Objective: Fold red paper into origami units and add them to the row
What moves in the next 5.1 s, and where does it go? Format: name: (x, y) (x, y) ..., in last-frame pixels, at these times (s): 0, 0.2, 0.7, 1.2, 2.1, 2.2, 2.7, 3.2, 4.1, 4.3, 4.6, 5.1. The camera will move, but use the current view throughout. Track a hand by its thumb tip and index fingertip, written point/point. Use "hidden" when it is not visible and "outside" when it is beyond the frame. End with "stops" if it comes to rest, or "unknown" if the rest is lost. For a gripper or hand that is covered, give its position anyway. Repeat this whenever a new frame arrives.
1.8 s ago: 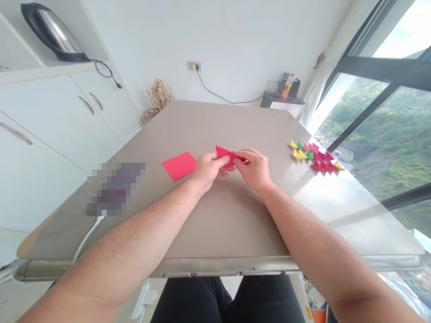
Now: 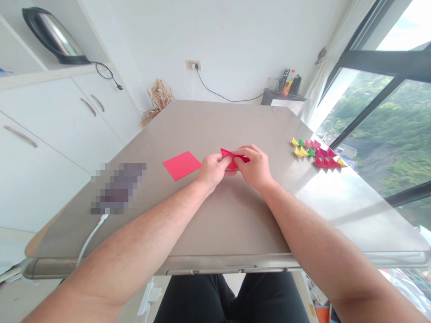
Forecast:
left hand: (235, 156)/(236, 160) (234, 155)/(237, 158) (233, 159)/(234, 151) (236, 161)/(231, 157) (230, 160)/(229, 157) (230, 160)/(228, 157) (232, 158)/(229, 155) (231, 156)/(228, 154) (230, 157)/(227, 153) (230, 156)/(226, 153) (226, 153)/(222, 151) (233, 156)/(228, 153)
right hand: (239, 159)/(231, 156) (238, 158)/(236, 156) (240, 159)/(239, 157) (240, 163)/(236, 160) (240, 161)/(237, 160) (240, 161)/(237, 161) (239, 163)/(234, 162) (241, 161)/(239, 157) (242, 158)/(241, 156) (243, 157)/(242, 155) (246, 152)/(248, 149) (237, 152)/(241, 155)

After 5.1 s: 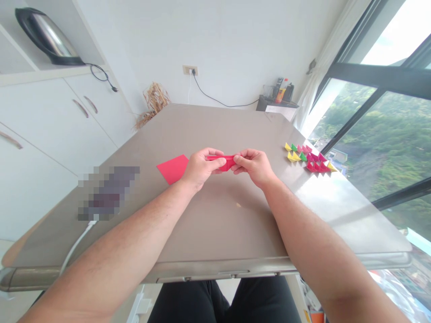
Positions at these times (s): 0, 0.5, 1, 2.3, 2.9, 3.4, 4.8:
left hand: (227, 160)/(223, 157) (227, 158)/(221, 159) (229, 158)/(225, 160) (229, 159)/(228, 160) (226, 157)/(225, 162) (224, 154)/(223, 161) (221, 153)/(220, 158)
right hand: (232, 156)/(235, 160) (230, 159)/(235, 162) (232, 162)/(234, 165) (229, 161)/(232, 165) (224, 162)/(229, 168) (225, 163)/(230, 168) (230, 160)/(233, 167)

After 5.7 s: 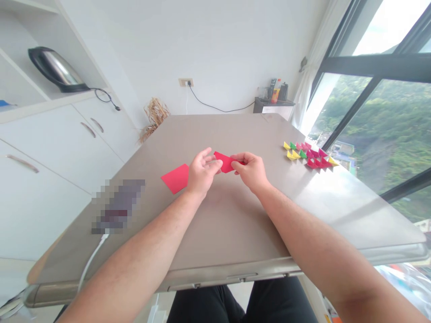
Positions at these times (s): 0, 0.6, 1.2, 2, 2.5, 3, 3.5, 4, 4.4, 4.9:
folded red origami paper: (225, 162) (225, 173) (227, 167) (226, 169) (227, 168) (227, 171) (228, 170) (227, 171) (226, 167) (226, 166)
left hand: (222, 162)/(216, 152) (225, 166)/(223, 164) (223, 163)/(226, 161) (218, 165)/(223, 161) (218, 165)/(221, 160) (221, 161)/(219, 163) (226, 165)/(225, 167) stops
right hand: (233, 165)/(231, 160) (231, 169)/(227, 170) (232, 165)/(229, 159) (233, 166)/(229, 162) (235, 164)/(231, 160) (236, 167)/(231, 165) (236, 164)/(230, 161) (236, 165)/(229, 163) (233, 161)/(230, 159) (230, 161)/(232, 162)

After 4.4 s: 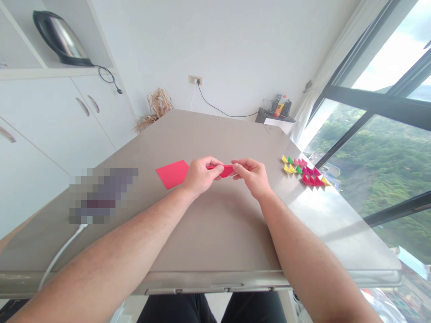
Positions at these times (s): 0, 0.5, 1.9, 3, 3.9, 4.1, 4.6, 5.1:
right hand: (234, 166)/(231, 163) (232, 165)/(232, 167) (230, 171)/(229, 174) (227, 170)/(228, 174) (227, 175)/(226, 180) (227, 176)/(227, 181) stops

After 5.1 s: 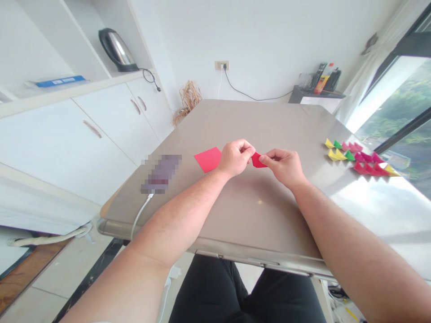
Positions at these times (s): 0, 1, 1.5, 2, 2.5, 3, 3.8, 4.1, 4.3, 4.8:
folded red origami paper: (258, 161) (254, 152) (252, 149) (256, 156) (258, 161) (254, 154) (255, 152) (256, 154) (256, 155) (263, 155)
left hand: (255, 150)/(253, 155) (249, 145)/(245, 147) (243, 139)/(243, 143) (250, 143)/(250, 149) (260, 155)/(257, 156) (251, 147)/(250, 150) (258, 150)/(257, 146) (259, 152)/(258, 146) (259, 152)/(258, 146) (262, 157)/(263, 149)
right hand: (259, 157)/(261, 163) (264, 153)/(266, 157) (265, 153)/(265, 156) (265, 156)/(265, 161) (261, 158)/(259, 163) (263, 153)/(263, 159) (256, 156)/(253, 159) (255, 158)/(255, 159) (256, 157)/(255, 158) (263, 159)/(259, 158)

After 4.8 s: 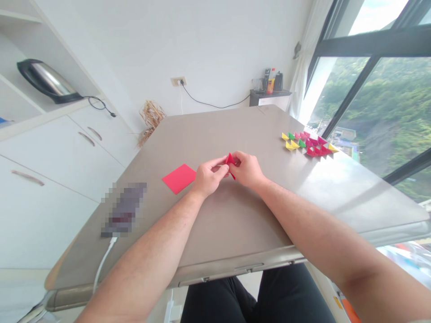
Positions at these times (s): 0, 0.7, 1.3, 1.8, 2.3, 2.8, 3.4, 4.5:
left hand: (229, 165)/(229, 157) (223, 163)/(227, 156) (223, 159)/(225, 157) (222, 160)/(226, 161) (224, 159)/(225, 162) (225, 159)/(224, 163) (220, 158)/(220, 161) (225, 160)/(226, 156)

